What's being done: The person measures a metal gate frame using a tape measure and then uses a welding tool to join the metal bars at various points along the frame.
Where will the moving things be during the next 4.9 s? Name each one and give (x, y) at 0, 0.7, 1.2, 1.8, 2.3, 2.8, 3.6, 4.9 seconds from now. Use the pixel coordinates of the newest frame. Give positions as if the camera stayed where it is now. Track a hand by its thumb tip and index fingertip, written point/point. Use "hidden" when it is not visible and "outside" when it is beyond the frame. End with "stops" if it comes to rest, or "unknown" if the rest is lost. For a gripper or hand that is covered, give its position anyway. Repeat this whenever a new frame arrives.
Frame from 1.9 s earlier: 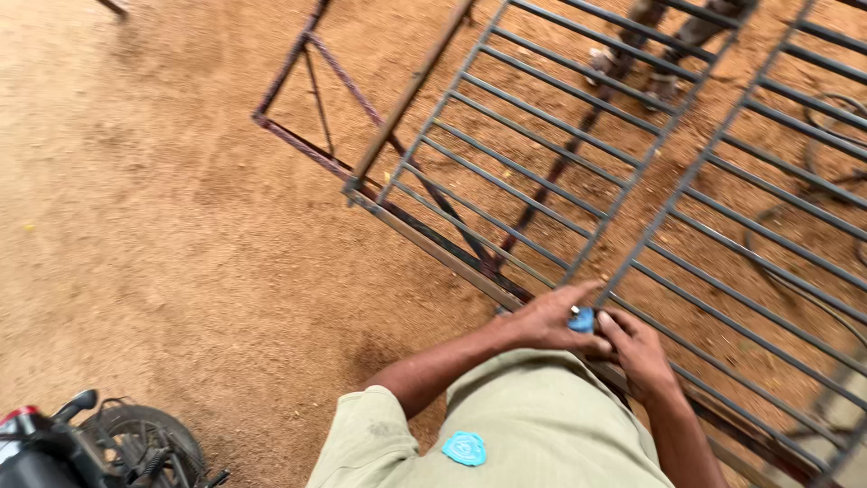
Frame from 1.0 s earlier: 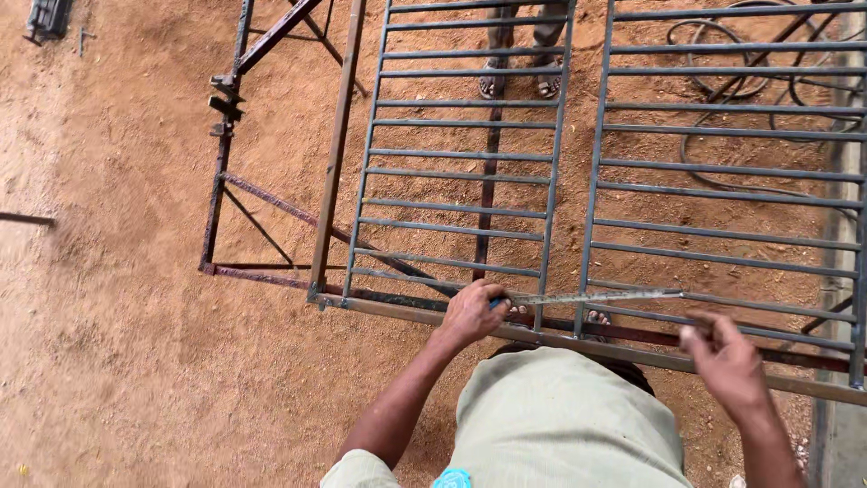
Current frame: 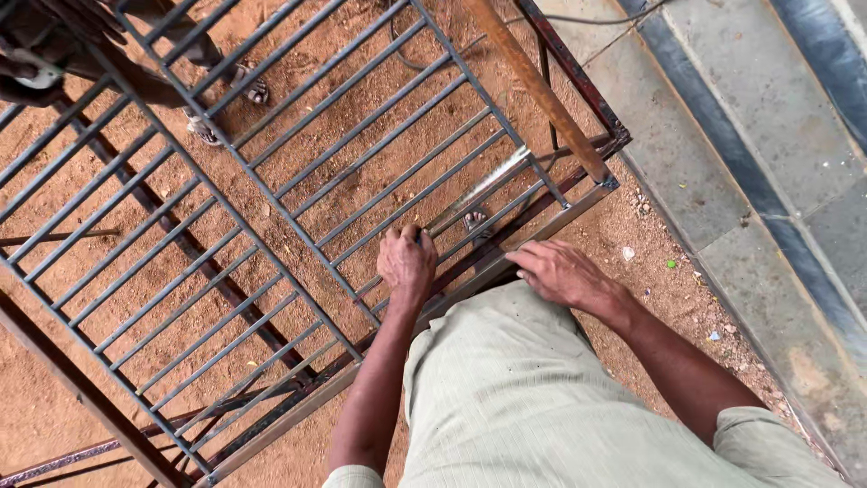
blue tape measure: (417, 239) (449, 213) (453, 210) (450, 212) (448, 214) (410, 245) (266, 365) (306, 312)
left hand: (425, 231)/(417, 232) (458, 202)/(450, 202) (458, 206)/(449, 205) (457, 207)/(450, 206) (458, 207)/(451, 206) (422, 238)/(418, 238) (282, 361)/(285, 352) (321, 312)/(323, 303)
right hand: (524, 275)/(509, 254) (574, 207)/(564, 193) (560, 170)/(551, 147) (540, 145)/(543, 140) (542, 147)/(547, 144) (505, 157)/(501, 126) (352, 256)/(353, 241) (377, 269)/(398, 264)

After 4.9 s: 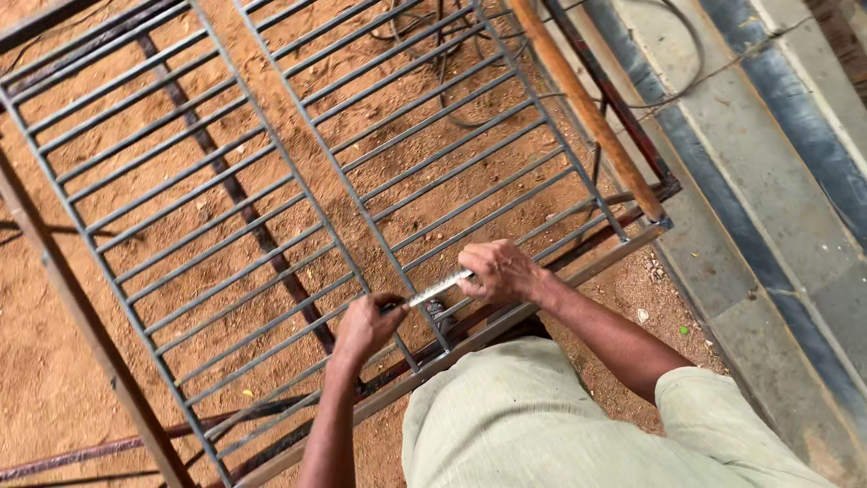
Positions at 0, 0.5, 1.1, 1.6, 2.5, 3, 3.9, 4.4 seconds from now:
blue tape measure: (390, 308) (484, 283) (552, 265) (535, 282) (446, 305) (442, 306) (435, 307) (435, 307)
white and green tape measure: hidden hidden hidden hidden (652, 158) (611, 250) (554, 237) (528, 218)
left hand: (404, 309)/(401, 304) (511, 281)/(499, 279) (592, 249)/(557, 242) (571, 276)/(542, 265) (464, 286)/(424, 284) (505, 263)/(450, 263) (570, 231)/(559, 224) (537, 210)/(530, 213)
right hand: (461, 275)/(481, 273) (533, 267)/(544, 256) (623, 192)/(611, 179) (740, 14)/outside (655, 135)/(643, 141) (607, 230)/(608, 218) (614, 200)/(613, 203) (645, 158)/(645, 157)

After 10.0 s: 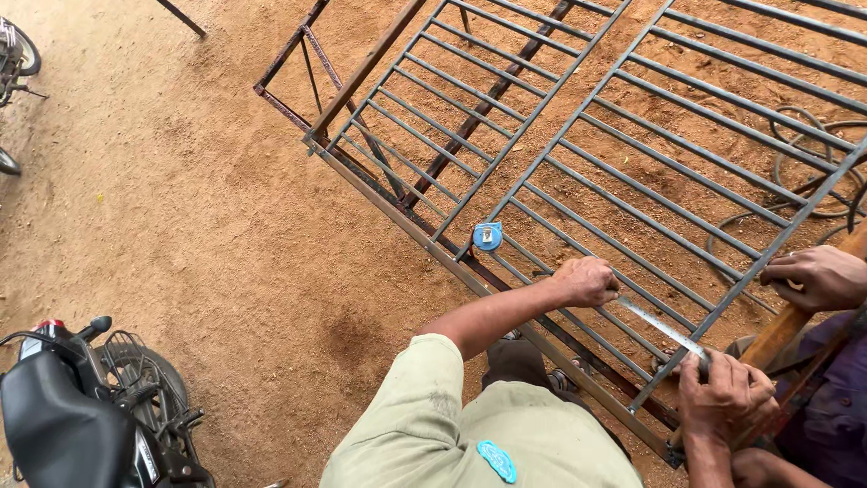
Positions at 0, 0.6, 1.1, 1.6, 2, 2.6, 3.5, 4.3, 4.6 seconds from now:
blue tape measure: (488, 236) (488, 236) (488, 236) (488, 236) (488, 236) (490, 235) (498, 237) (514, 262) (527, 272)
white and green tape measure: (607, 289) (603, 287) (584, 275) (555, 258) (593, 323) (774, 463) (805, 478) outside outside
left hand: (617, 297)/(617, 293) (618, 297)/(616, 293) (609, 289)/(608, 250) (561, 243)/(554, 263) (617, 298)/(613, 331) (493, 256)/(493, 208) (503, 260)/(497, 219) (518, 286)/(521, 245) (530, 302)/(537, 257)
right hand: (699, 363)/(709, 365) (695, 356)/(711, 355) (735, 355)/(784, 357) (820, 405)/outside (585, 314)/(616, 305) outside/(788, 452) outside/(800, 465) outside/(812, 481) (665, 355)/(662, 341)

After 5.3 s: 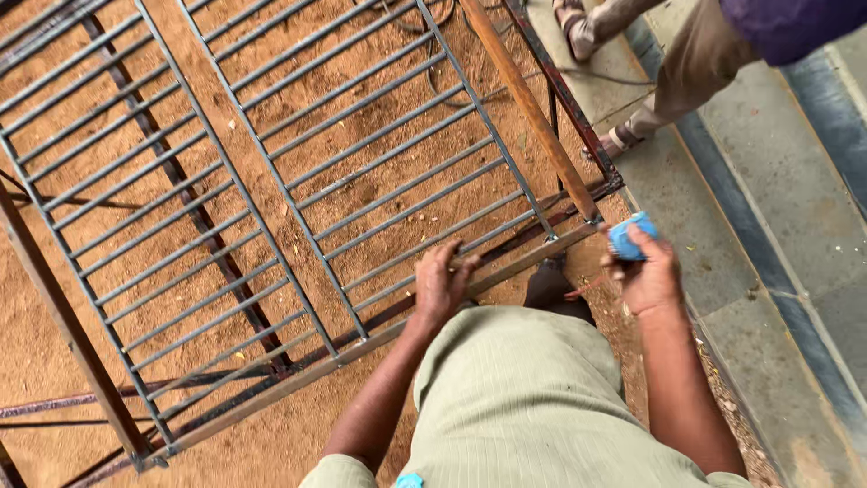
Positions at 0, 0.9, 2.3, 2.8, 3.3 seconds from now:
blue tape measure: (631, 237) (738, 140) (699, 45) outside outside
left hand: (478, 259)/(462, 241) (498, 228)/(488, 230) (549, 187)/(534, 200) unknown
right hand: (635, 228)/(625, 227) (736, 127)/(725, 131) (695, 35)/(697, 41) outside outside

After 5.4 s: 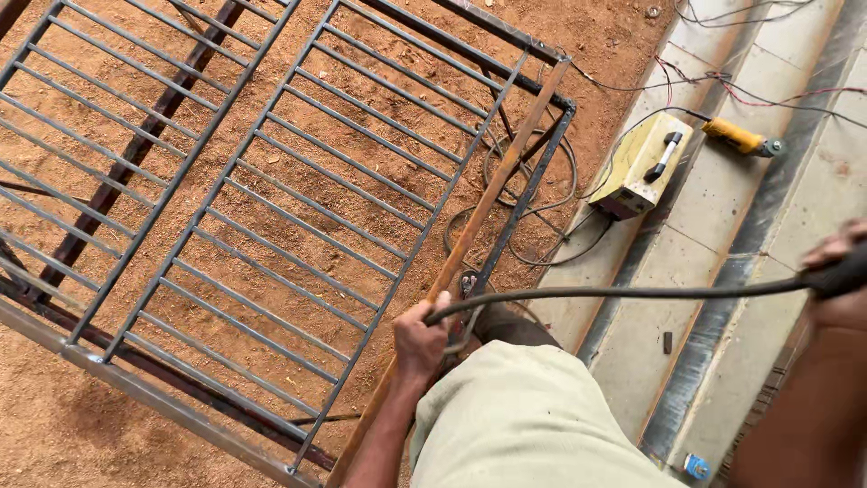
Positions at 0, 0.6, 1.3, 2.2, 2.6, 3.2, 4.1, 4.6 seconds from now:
black welding electrode holder with cable: (840, 274) (640, 121) (612, 110) (616, 110) (621, 109) (617, 113) (626, 102) (618, 106)
left hand: (446, 298)/(436, 325) (422, 273)/(418, 260) (422, 264)/(418, 272) (425, 258)/(420, 261) (424, 262)/(420, 264) (424, 262)/(420, 265) (509, 211)/(498, 185) (594, 132)/(583, 120)
right hand: outside (594, 134)/(666, 91) (578, 128)/(643, 75) (582, 128)/(646, 73) (586, 126)/(652, 74) (584, 131)/(647, 76) (588, 134)/(652, 77) (581, 132)/(645, 82)

